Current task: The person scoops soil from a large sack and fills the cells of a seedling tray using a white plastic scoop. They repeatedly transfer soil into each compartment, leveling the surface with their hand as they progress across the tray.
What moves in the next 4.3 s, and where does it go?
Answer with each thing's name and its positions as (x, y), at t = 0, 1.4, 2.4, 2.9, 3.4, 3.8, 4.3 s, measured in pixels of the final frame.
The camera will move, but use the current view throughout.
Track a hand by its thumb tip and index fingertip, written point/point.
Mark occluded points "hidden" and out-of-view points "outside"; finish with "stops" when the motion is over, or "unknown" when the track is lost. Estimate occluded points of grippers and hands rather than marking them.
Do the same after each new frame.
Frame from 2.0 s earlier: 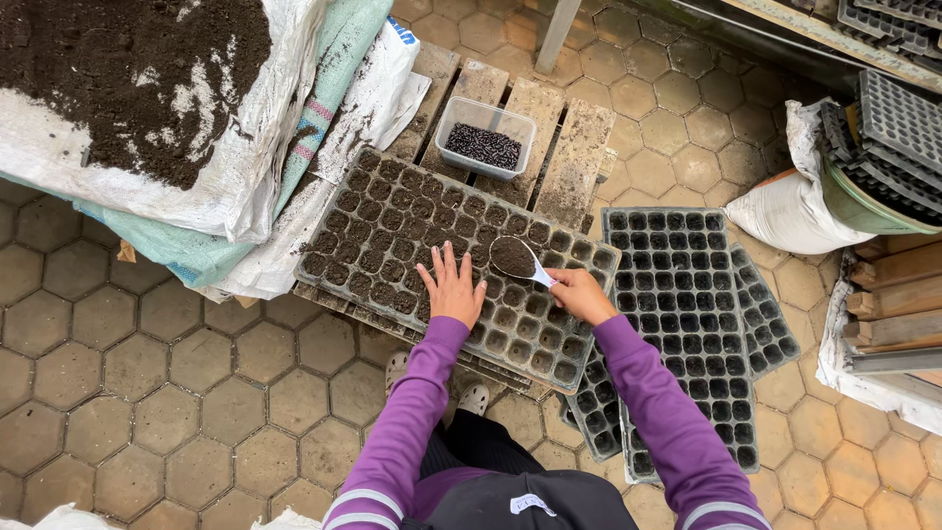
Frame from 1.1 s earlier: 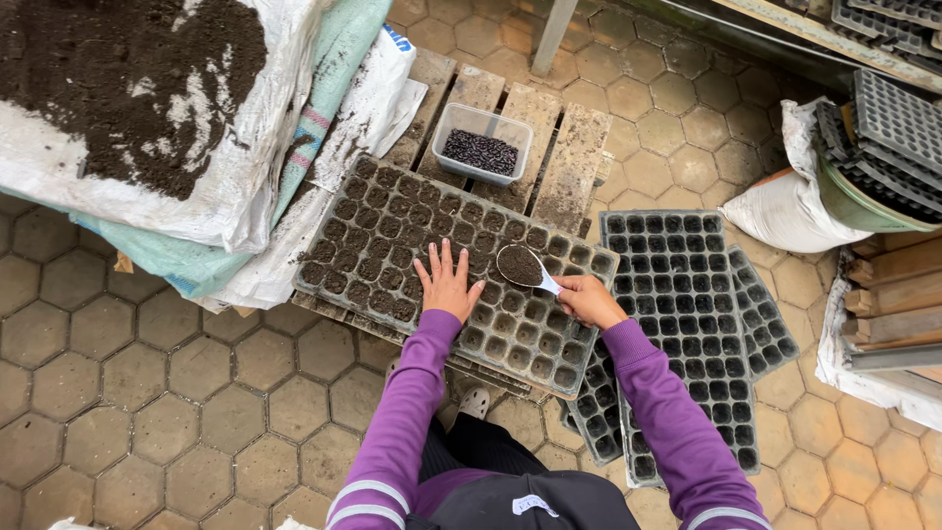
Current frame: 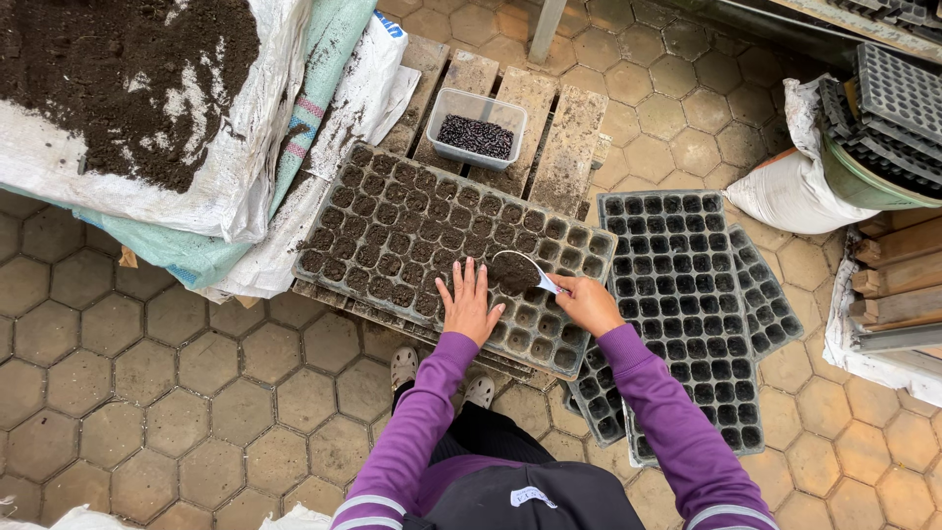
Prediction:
white plastic scoop: (527, 275) (519, 274) (533, 275) (501, 295) stops
left hand: (501, 305)/(480, 265) (485, 302)/(476, 268) (504, 314)/(502, 284) (479, 319)/(455, 279) (474, 322)/(460, 286) (471, 323)/(462, 288) (474, 321)/(457, 280)
right hand: (560, 296)/(551, 277) (550, 296)/(538, 277) (561, 304)/(552, 285) (533, 318)/(523, 297) stops

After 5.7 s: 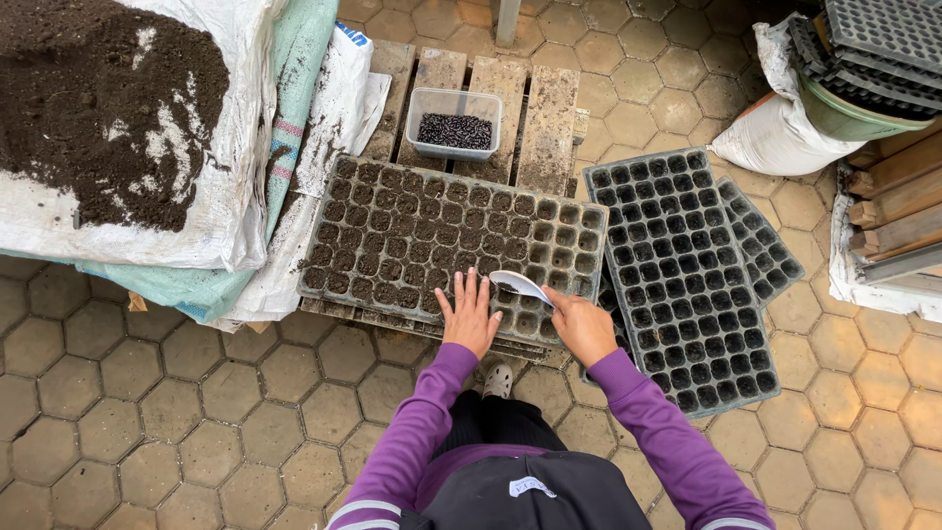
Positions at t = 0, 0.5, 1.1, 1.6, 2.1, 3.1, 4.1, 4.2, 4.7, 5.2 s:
white plastic scoop: (523, 286) (529, 283) (471, 194) (284, 110) (196, 157) (163, 152) (198, 138) (237, 143) (441, 227) (503, 282)
left hand: (499, 311)/(482, 276) (515, 320)/(491, 281) (457, 217)/(426, 178) (256, 148)/(207, 120) (151, 167)/(106, 158) (148, 142)/(123, 132) (185, 142)/(161, 116) (218, 148)/(197, 118) (425, 223)/(406, 191) (476, 286)/(463, 252)
right hand: (558, 311)/(547, 287) (565, 323)/(557, 296) (496, 233)/(491, 210) (321, 143)/(317, 121) (224, 184)/(221, 162) (171, 163)/(164, 157) (225, 170)/(217, 152) (261, 178)/(256, 158) (456, 261)/(451, 233) (528, 313)/(516, 290)

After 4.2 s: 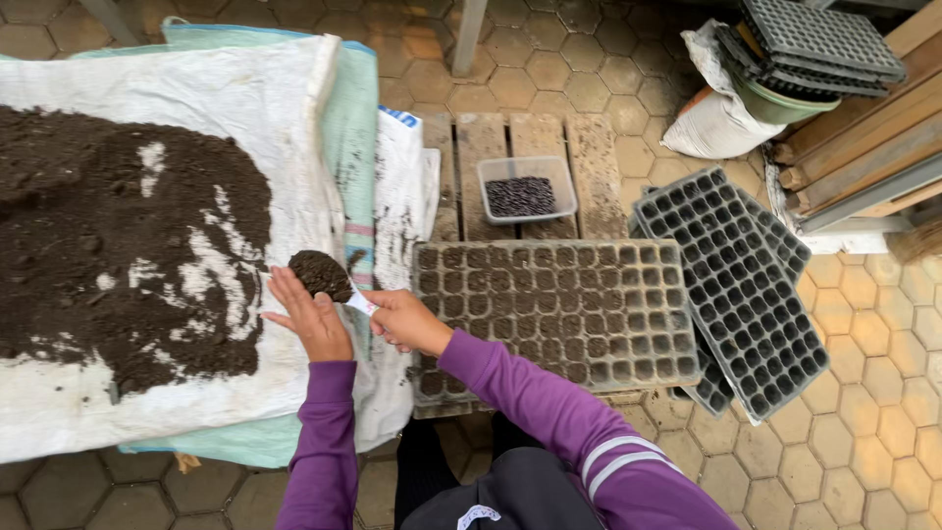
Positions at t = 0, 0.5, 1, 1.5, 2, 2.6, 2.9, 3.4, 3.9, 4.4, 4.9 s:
white plastic scoop: (334, 283) (571, 314) (634, 347) (628, 323) (632, 319) (635, 318) (636, 318) (636, 318) (635, 318) (636, 316) (643, 314)
left hand: (317, 296)/(283, 268) (558, 315)/(529, 287) (613, 360)/(588, 330) (610, 354)/(596, 322) (613, 346)/(615, 320) (616, 343)/(621, 316) (611, 353)/(617, 326) (610, 355)/(606, 330) (618, 346)/(617, 315) (613, 349)/(610, 327) (624, 353)/(615, 324)
right hand: (376, 316)/(353, 292) (600, 345)/(578, 316) (672, 373)/(643, 351) (663, 340)/(640, 323) (670, 337)/(644, 319) (674, 335)/(646, 317) (675, 333)/(649, 317) (673, 334)/(649, 317) (673, 335)/(648, 318) (674, 333)/(651, 315) (682, 336)/(657, 317)

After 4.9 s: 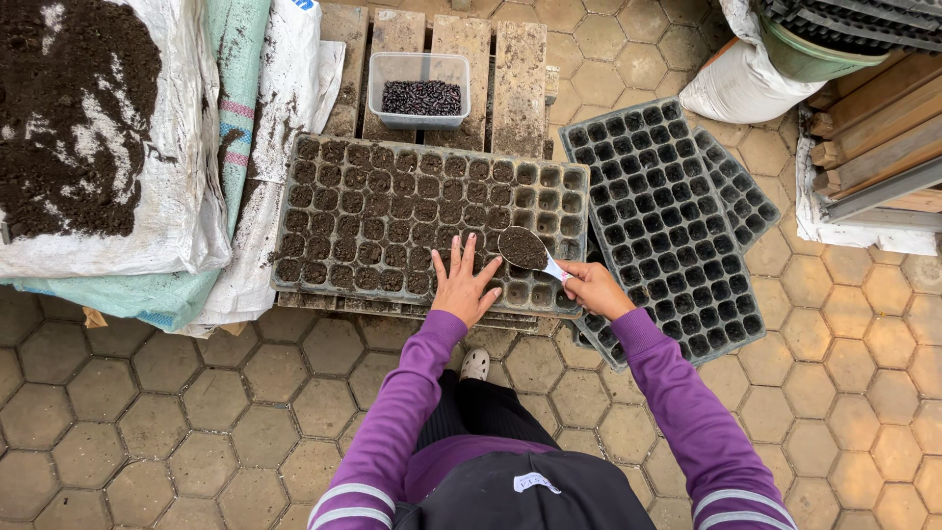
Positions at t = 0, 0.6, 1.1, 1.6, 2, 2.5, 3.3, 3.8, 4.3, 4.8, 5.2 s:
white plastic scoop: (534, 255) (530, 259) (501, 274) (505, 272) (505, 275) (497, 273) (502, 270) (500, 268) (512, 271) stops
left hand: (497, 288)/(496, 257) (474, 285)/(469, 254) (485, 306)/(449, 261) (478, 301)/(456, 261) (475, 303)/(457, 265) (470, 302)/(452, 267) (472, 311)/(466, 284) (478, 313)/(469, 283) (491, 320)/(483, 283) (492, 317)/(476, 277) (499, 325)/(492, 284)
right hand: (567, 283)/(551, 261) (563, 285)/(547, 265) (536, 294)/(519, 272) (543, 289)/(524, 269) (543, 289)/(522, 270) (535, 290)/(515, 271) (543, 293)/(526, 269) (538, 294)/(523, 271) (550, 297)/(536, 274) (556, 300)/(544, 277) (555, 305)/(542, 283)

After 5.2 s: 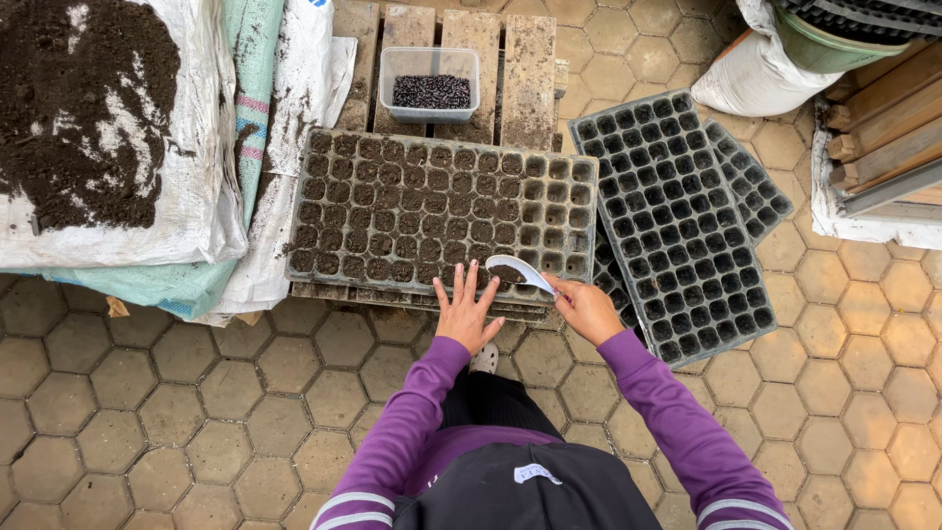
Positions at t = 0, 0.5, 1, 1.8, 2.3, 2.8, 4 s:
white plastic scoop: (523, 268) (521, 270) (496, 272) (532, 253) (519, 255) (518, 230) (215, 57)
left hand: (503, 319)/(496, 278) (494, 307)/(473, 272) (478, 307)/(458, 276) (507, 304)/(494, 261) (512, 302)/(502, 258) (515, 258)/(492, 212) (185, 116)/(135, 93)
right hand: (559, 298)/(546, 277) (558, 297)/(544, 276) (536, 296)/(520, 273) (565, 287)/(555, 261) (556, 291)/(546, 264) (534, 272)/(528, 245) (247, 85)/(240, 64)

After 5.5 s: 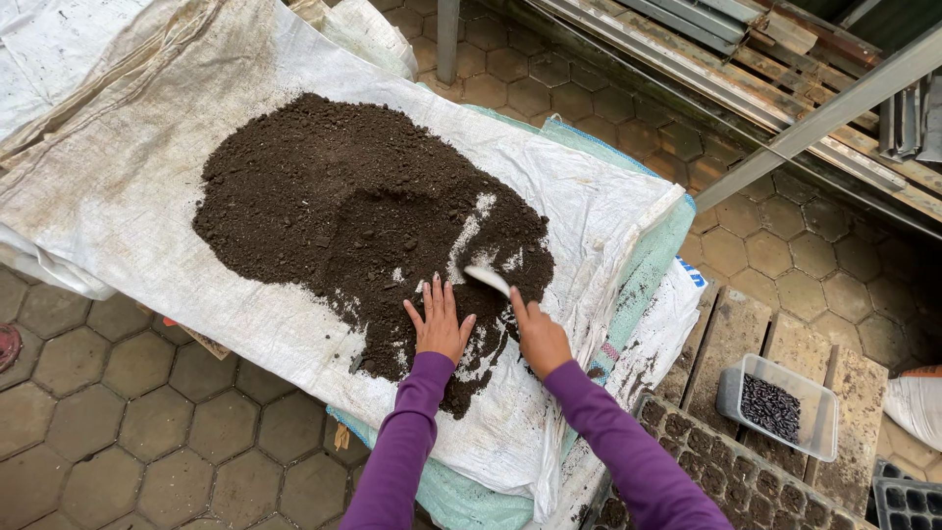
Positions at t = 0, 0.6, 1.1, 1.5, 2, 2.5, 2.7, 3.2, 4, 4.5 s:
white plastic scoop: (492, 280) (500, 304) (476, 349) (473, 339) (481, 344) (618, 396) (705, 464) outside outside (878, 523)
left hand: (472, 314)/(444, 283) (459, 335)/(422, 315) (469, 339)/(449, 309) (434, 323)/(429, 297) (474, 331)/(464, 300) (632, 393)/(630, 353) (717, 454)/(717, 414) outside/(843, 529) (869, 519)/(854, 494) (852, 502)/(836, 481)
right hand: (531, 322)/(518, 287) (518, 352)/(523, 323) (478, 384)/(466, 362) (496, 377)/(490, 350) (499, 384)/(493, 355) (631, 443)/(621, 404) (717, 509)/(702, 465) outside outside outside/(891, 525)

